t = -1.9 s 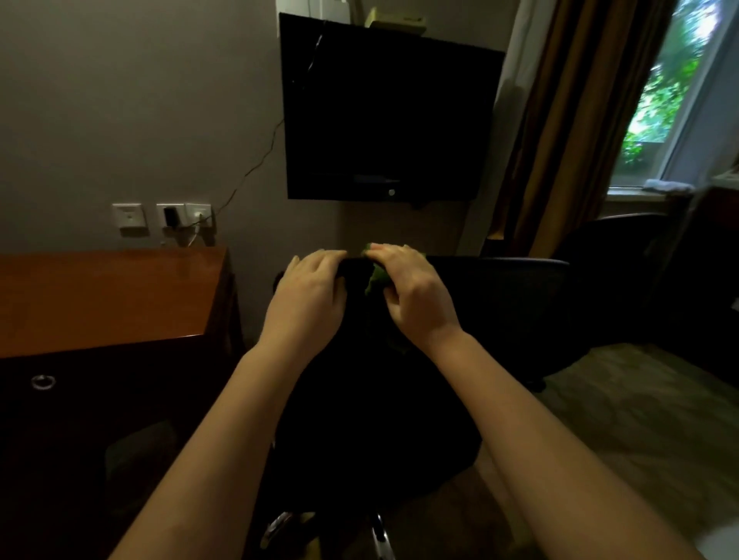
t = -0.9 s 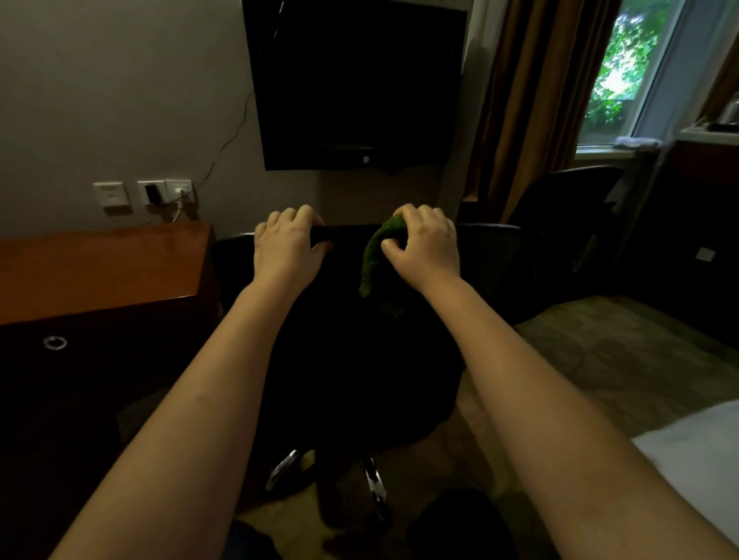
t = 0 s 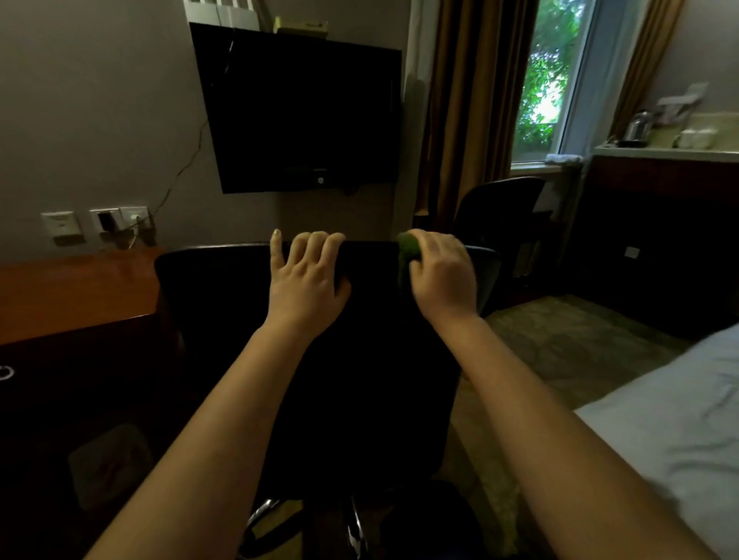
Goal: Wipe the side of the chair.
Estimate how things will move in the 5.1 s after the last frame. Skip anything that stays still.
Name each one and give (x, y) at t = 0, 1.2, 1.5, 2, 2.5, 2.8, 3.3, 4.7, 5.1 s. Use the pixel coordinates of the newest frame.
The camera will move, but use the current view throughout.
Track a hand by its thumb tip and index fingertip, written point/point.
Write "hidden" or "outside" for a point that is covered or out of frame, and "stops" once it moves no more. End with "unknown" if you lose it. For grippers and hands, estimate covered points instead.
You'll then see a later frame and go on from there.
black swivel office chair: (335, 375) (273, 410) (265, 417) (269, 407) (218, 363) (201, 341) (238, 354) (230, 339) (237, 358)
green cleaning cloth: (410, 254) (268, 288) (274, 331) (251, 351) (183, 267) (167, 266) (166, 275) (173, 249) (175, 294)
left hand: (346, 276)/(338, 238) (233, 288)/(250, 258) (203, 279)/(188, 243) (171, 272)/(140, 240) (126, 265)/(122, 235) (118, 263)/(117, 232) (125, 226)/(114, 226) (137, 230)/(119, 240) (132, 227)/(117, 243)
right hand: (418, 262)/(416, 237) (284, 316)/(283, 274) (273, 384)/(279, 341) (246, 367)/(262, 335) (200, 275)/(184, 258) (171, 281)/(158, 264) (155, 289)/(159, 286) (163, 253)/(165, 247) (162, 298)/(157, 290)

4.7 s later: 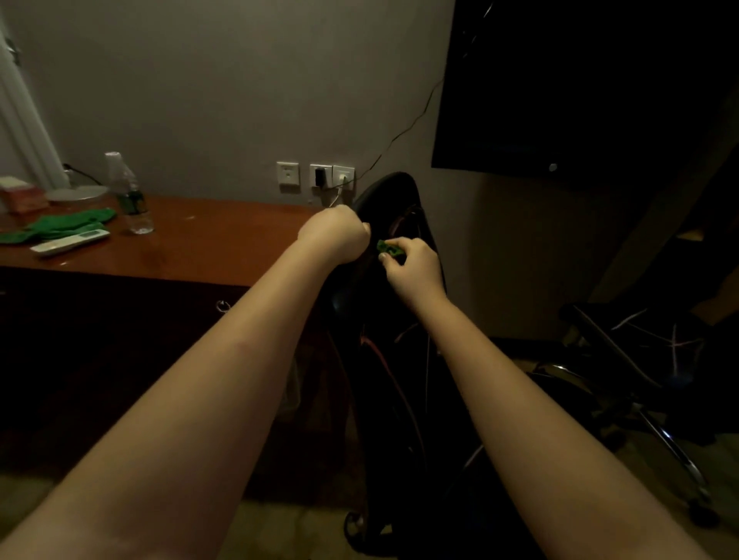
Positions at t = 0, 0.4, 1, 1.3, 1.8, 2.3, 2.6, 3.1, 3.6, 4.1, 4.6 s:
black swivel office chair: (427, 387) (433, 422) (424, 386) (421, 380) (433, 407) (431, 407) (421, 382) (424, 387) (446, 434) stops
green cleaning cloth: (393, 251) (394, 331) (394, 246) (398, 233) (391, 301) (396, 276) (397, 239) (396, 252) (407, 310) (440, 288) (407, 306)
left hand: (364, 221)/(342, 226) (363, 221)/(341, 233) (352, 221)/(343, 240) (353, 219)/(341, 230) (355, 214)/(338, 227) (354, 221)/(342, 240) (351, 219)/(344, 237) (353, 220)/(344, 238) (360, 227)/(347, 252) stops
right hand: (382, 254)/(384, 245) (379, 332)/(375, 317) (383, 246)/(385, 242) (390, 231)/(394, 227) (378, 305)/(375, 289) (384, 278)/(381, 268) (385, 240)/(387, 232) (384, 256)/(385, 247) (398, 321)/(388, 289) (443, 275)/(457, 244) (394, 321)/(399, 283)

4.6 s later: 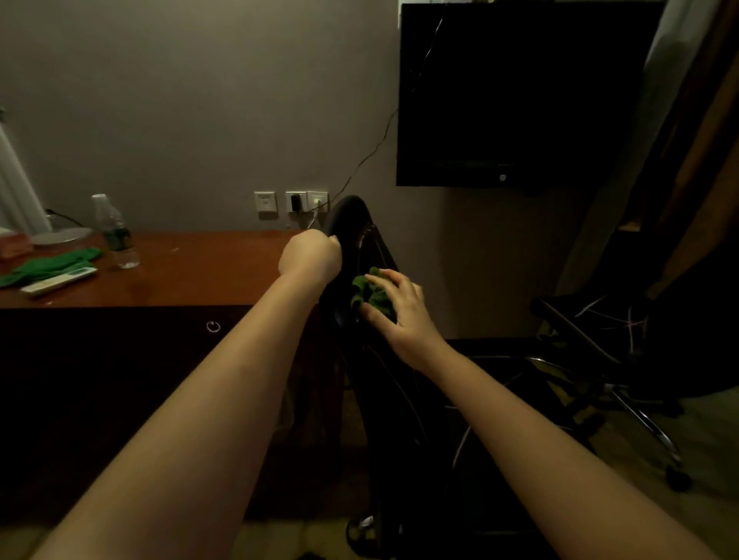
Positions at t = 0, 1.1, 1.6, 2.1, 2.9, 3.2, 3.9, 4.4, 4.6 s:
black swivel office chair: (416, 398) (391, 352) (397, 361) (407, 380) (392, 349) (394, 355) (416, 401) (418, 399) (413, 393)
green cleaning cloth: (372, 296) (357, 236) (348, 259) (351, 301) (357, 243) (354, 248) (355, 337) (365, 342) (351, 312)
left hand: (327, 235)/(320, 257) (321, 226)/(314, 239) (323, 225)/(314, 242) (330, 235)/(323, 241) (322, 233)/(320, 228) (322, 235)/(322, 232) (328, 241)/(324, 244) stops
right hand: (361, 307)/(365, 278) (364, 244)/(355, 240) (356, 270)/(346, 266) (344, 311)/(340, 296) (354, 241)/(353, 238) (355, 245)/(354, 243) (353, 340)/(345, 330) (372, 338)/(364, 328) (353, 323)/(348, 303)

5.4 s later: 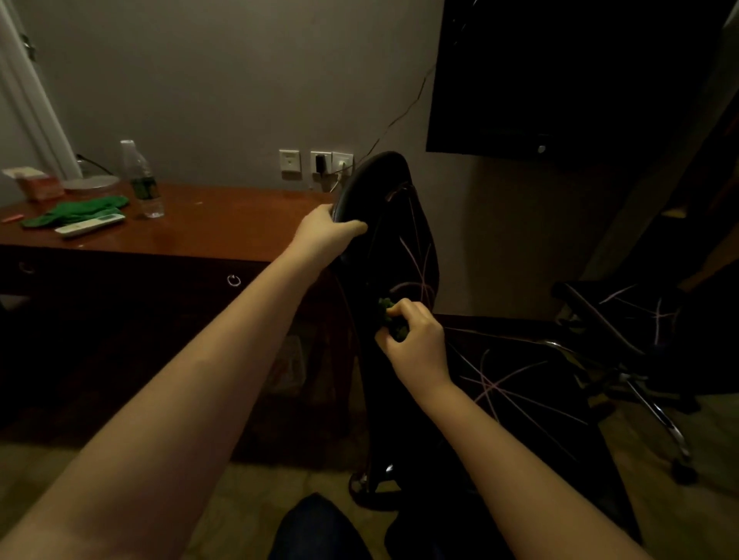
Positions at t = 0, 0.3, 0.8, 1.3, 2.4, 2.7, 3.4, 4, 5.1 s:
black swivel office chair: (427, 358) (424, 359) (421, 351) (425, 352) (429, 367) (412, 334) (418, 341) (419, 338) (423, 346)
green cleaning cloth: (393, 318) (394, 323) (371, 276) (384, 317) (394, 264) (363, 266) (387, 321) (362, 269) (408, 293)
left hand: (364, 224)/(354, 222) (352, 231)/(344, 251) (345, 228)/(342, 247) (343, 228)/(344, 247) (345, 231)/(344, 246) (343, 233)/(343, 252) (341, 229)/(341, 247) (342, 226)/(342, 243) (359, 271)/(343, 291)
right hand: (378, 330)/(385, 321) (382, 333)/(388, 325) (365, 275)/(361, 263) (378, 323)/(380, 313) (405, 282)/(394, 250) (359, 279)/(359, 262) (386, 332)/(383, 317) (360, 288)/(358, 267) (403, 299)/(402, 273)

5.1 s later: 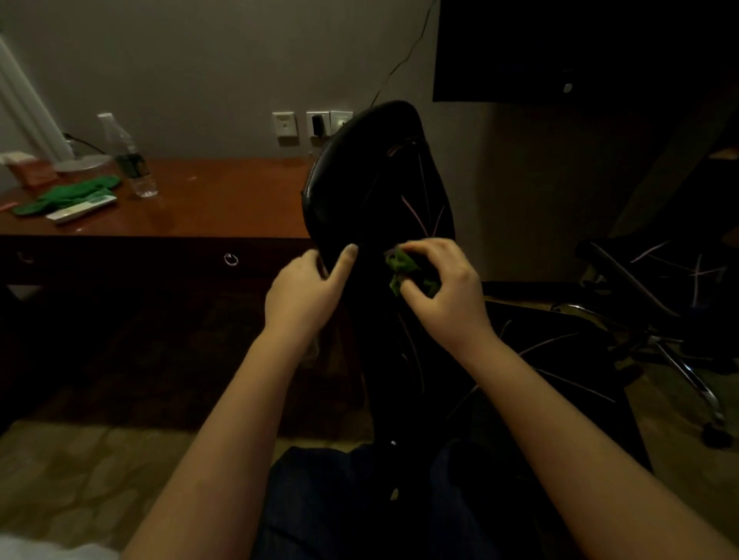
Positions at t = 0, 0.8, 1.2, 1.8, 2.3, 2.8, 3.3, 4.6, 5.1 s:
black swivel office chair: (427, 329) (419, 326) (418, 332) (415, 339) (416, 339) (420, 337) (412, 332) (412, 326) (412, 325)
green cleaning cloth: (408, 270) (404, 326) (414, 342) (372, 276) (408, 334) (412, 332) (357, 252) (363, 234) (370, 276)
left hand: (350, 247)/(335, 270) (338, 253)/(341, 293) (339, 251)/(341, 292) (342, 252)/(344, 289) (340, 253)/(340, 293) (343, 252)/(338, 293) (337, 258)/(348, 268) (338, 261)/(347, 276) (337, 261)/(346, 285)
right hand: (402, 277)/(399, 247) (411, 340)/(400, 323) (412, 350)/(407, 334) (384, 302)/(374, 282) (418, 356)/(406, 336) (408, 316)/(406, 303) (359, 276)/(356, 247) (367, 253)/(362, 230) (370, 297)/(371, 282)

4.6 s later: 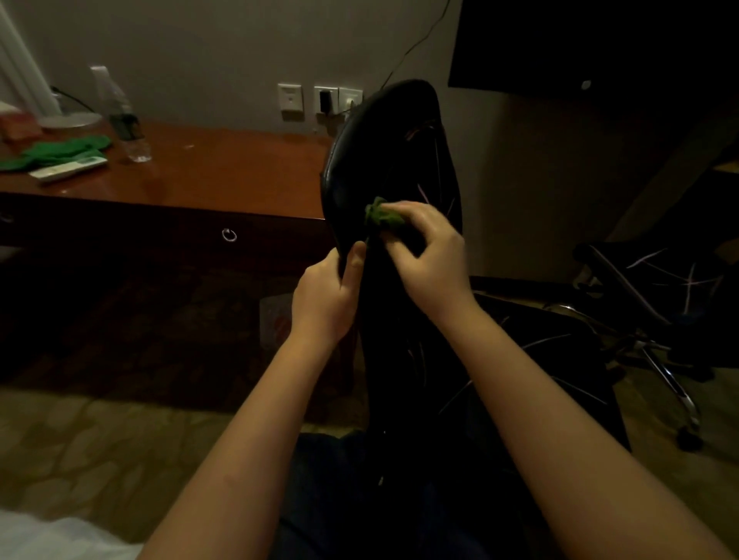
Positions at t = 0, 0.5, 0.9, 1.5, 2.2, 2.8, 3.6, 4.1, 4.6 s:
black swivel office chair: (427, 318) (428, 316) (431, 328) (432, 319) (435, 325) (438, 325) (434, 325) (433, 340) (432, 336)
green cleaning cloth: (383, 217) (385, 262) (408, 315) (383, 229) (415, 318) (407, 249) (399, 288) (422, 331) (446, 344)
left hand: (356, 244)/(361, 260) (354, 244)/(360, 269) (356, 243)/(360, 274) (360, 244)/(364, 263) (355, 245)/(358, 262) (368, 282)/(356, 280) (361, 292)/(354, 293) (366, 319)/(360, 311) (381, 379)/(357, 351)
right hand: (386, 237)/(383, 213) (384, 284)/(386, 268) (401, 334)/(404, 319) (382, 230)/(383, 224) (412, 324)/(409, 314) (410, 263)/(408, 236) (399, 311)/(396, 295) (422, 342)/(418, 314) (449, 340)/(441, 321)

